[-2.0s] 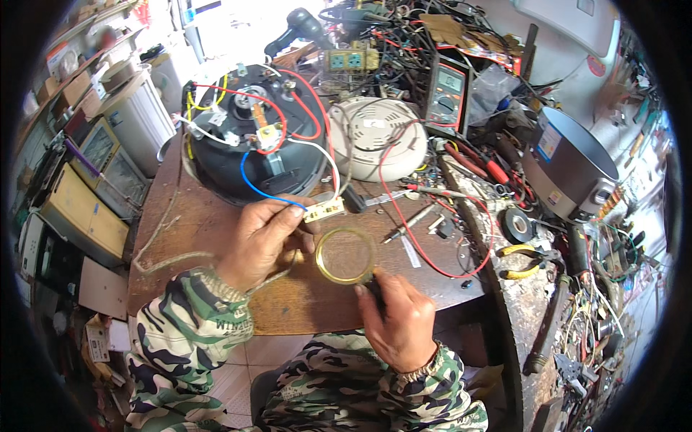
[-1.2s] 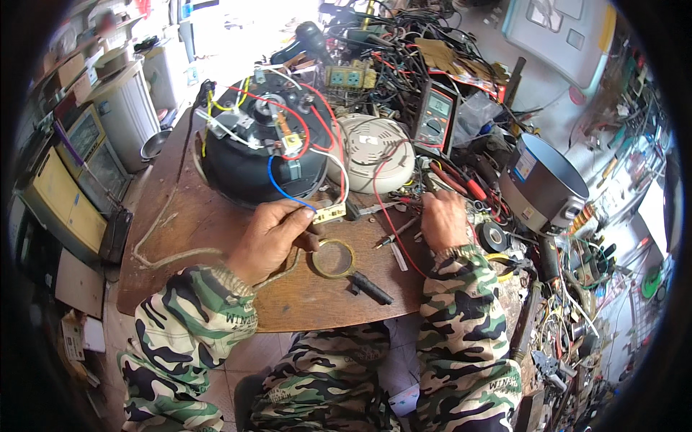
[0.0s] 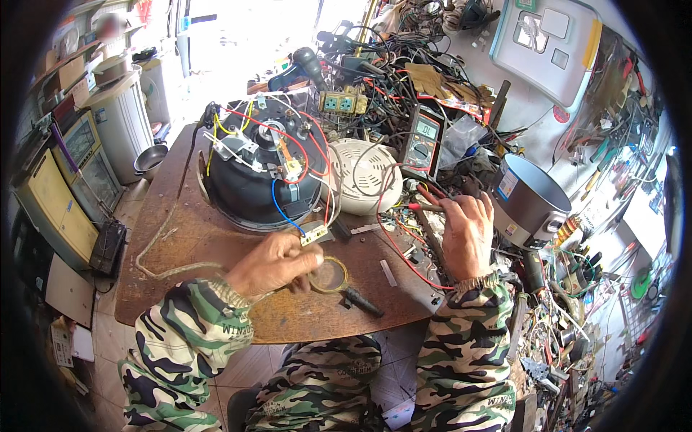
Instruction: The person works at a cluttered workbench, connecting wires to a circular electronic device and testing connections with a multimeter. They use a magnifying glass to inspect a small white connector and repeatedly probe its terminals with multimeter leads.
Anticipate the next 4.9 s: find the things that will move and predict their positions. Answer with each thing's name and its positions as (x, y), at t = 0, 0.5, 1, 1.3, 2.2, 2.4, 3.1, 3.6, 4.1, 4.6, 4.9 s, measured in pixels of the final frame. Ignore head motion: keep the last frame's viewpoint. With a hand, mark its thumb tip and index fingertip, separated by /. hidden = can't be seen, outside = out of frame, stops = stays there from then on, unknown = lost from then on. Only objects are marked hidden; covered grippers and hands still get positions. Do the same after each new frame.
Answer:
pair of red and black multimeter probes: (435, 206) (348, 263) (364, 268) (393, 240) (392, 208) (371, 222) (370, 225) stops
left hand: (317, 259)/(319, 263) (336, 277)/(339, 281) (339, 289)/(340, 292) (320, 266)/(314, 264) (311, 236)/(323, 237) (311, 236)/(321, 234) (319, 249)/(316, 220) (320, 247)/(317, 228) (318, 248)/(316, 228) (320, 250)/(317, 229) (313, 248)/(310, 230)
right hand: (447, 218)/(442, 206) (359, 280)/(348, 258) (351, 267)/(348, 264) (382, 234)/(384, 238) (375, 207)/(363, 211) (362, 214)/(347, 217) (358, 217)/(344, 220) (358, 219)/(344, 220) (354, 222)/(341, 224) (355, 223)/(342, 224) (348, 226)/(340, 226)

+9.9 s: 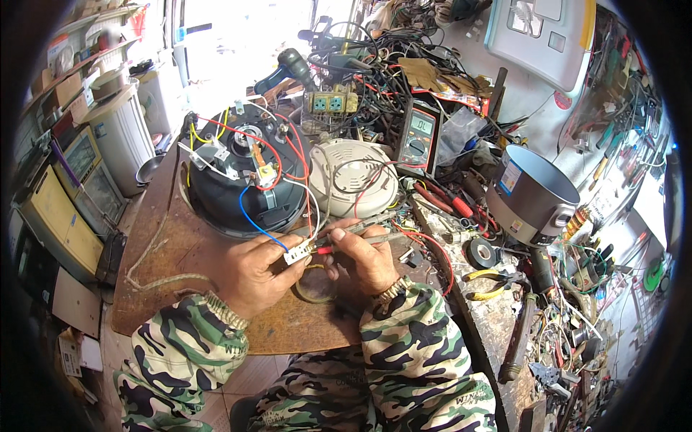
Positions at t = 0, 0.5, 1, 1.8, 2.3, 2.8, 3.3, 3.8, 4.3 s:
pair of red and black multimeter probes: (353, 237) (436, 155) (426, 143) (422, 142) (441, 145) (368, 241) (369, 243) (387, 225) (366, 229)
right hand: (339, 231)/(324, 234) (413, 148)/(408, 151) (416, 153)/(425, 151) (414, 147)/(423, 149) (430, 129)/(425, 150) (353, 248)/(356, 246) (353, 251)/(357, 251) (362, 234)/(360, 235) (353, 221)/(338, 226)

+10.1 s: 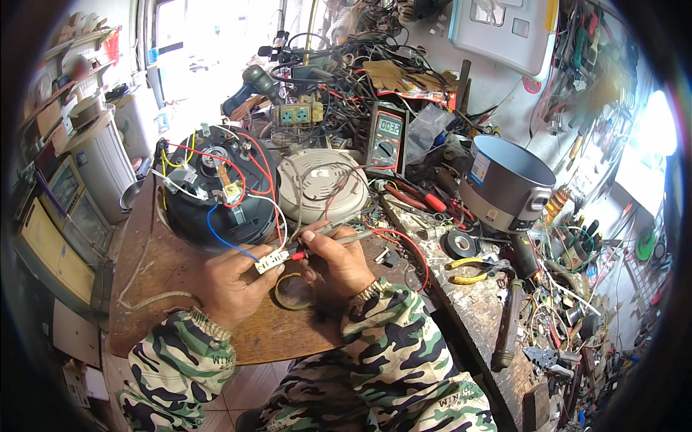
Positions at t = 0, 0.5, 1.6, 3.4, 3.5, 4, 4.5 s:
pair of red and black multimeter probes: (328, 240) (327, 239) (390, 148) (349, 240) (350, 243) (356, 245) (342, 232)
right hand: (310, 232)/(301, 238) (305, 236)/(298, 240) (388, 154)/(388, 146) (330, 251)/(339, 251) (334, 253)/(337, 252) (343, 262)/(345, 259) (332, 228)/(318, 229)

